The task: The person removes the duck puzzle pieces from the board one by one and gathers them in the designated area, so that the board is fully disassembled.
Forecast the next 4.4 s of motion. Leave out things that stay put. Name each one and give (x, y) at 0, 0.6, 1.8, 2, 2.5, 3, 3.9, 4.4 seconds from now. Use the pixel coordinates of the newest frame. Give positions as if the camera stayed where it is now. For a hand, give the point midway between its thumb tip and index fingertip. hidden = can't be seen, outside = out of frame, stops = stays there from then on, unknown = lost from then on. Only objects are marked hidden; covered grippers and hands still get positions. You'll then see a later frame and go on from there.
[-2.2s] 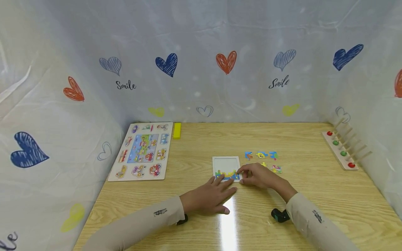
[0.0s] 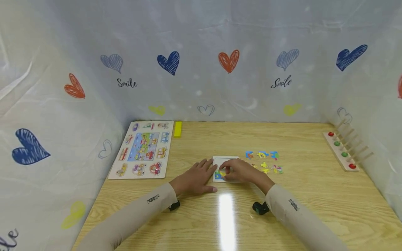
blue and green corner puzzle piece: (219, 175) (219, 176) (219, 176) (218, 176) (218, 175) (219, 174) (229, 171) (249, 179)
right hand: (220, 174) (219, 176) (216, 177) (217, 177) (217, 176) (216, 174) (228, 169) (248, 176)

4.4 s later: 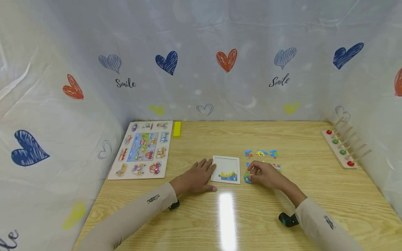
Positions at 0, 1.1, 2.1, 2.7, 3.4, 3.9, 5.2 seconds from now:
right hand: (248, 175) (252, 182) (254, 180) (253, 180) (239, 177) (229, 177) (223, 178)

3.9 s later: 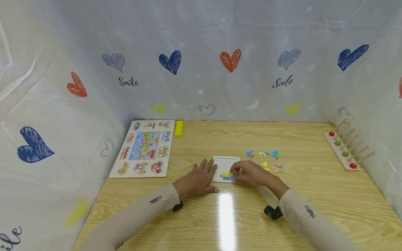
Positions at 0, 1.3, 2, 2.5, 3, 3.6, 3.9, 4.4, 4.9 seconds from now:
right hand: (231, 177) (225, 178) (225, 178) (230, 177) (236, 169) (230, 168) (230, 168) (229, 173) (227, 177)

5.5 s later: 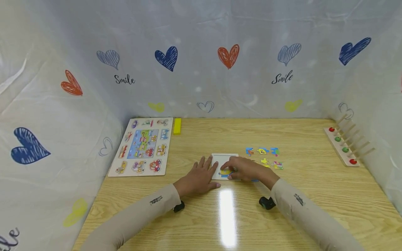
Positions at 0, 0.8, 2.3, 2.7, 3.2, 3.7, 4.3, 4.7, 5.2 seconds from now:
yellow and blue edge puzzle piece: (225, 174) (225, 173) (262, 174) (268, 175) (268, 177) (268, 178) (268, 178) hidden hidden
right hand: (224, 175) (223, 175) (261, 174) (262, 177) (266, 178) (269, 178) (268, 177) (252, 173) (234, 174)

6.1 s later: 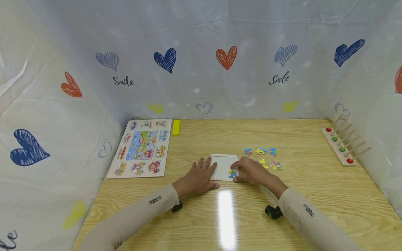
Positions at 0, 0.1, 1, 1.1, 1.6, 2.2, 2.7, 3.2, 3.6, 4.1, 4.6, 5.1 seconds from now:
blue and yellow corner puzzle piece: (232, 174) (232, 174) (232, 174) (232, 174) (232, 174) (233, 175) (242, 172) (256, 171) (268, 172) (278, 175) (283, 177) (282, 179)
right hand: (231, 175) (231, 175) (230, 174) (230, 174) (228, 176) (231, 175) (240, 170) (253, 170) (266, 170) (278, 171) (280, 175) (281, 179)

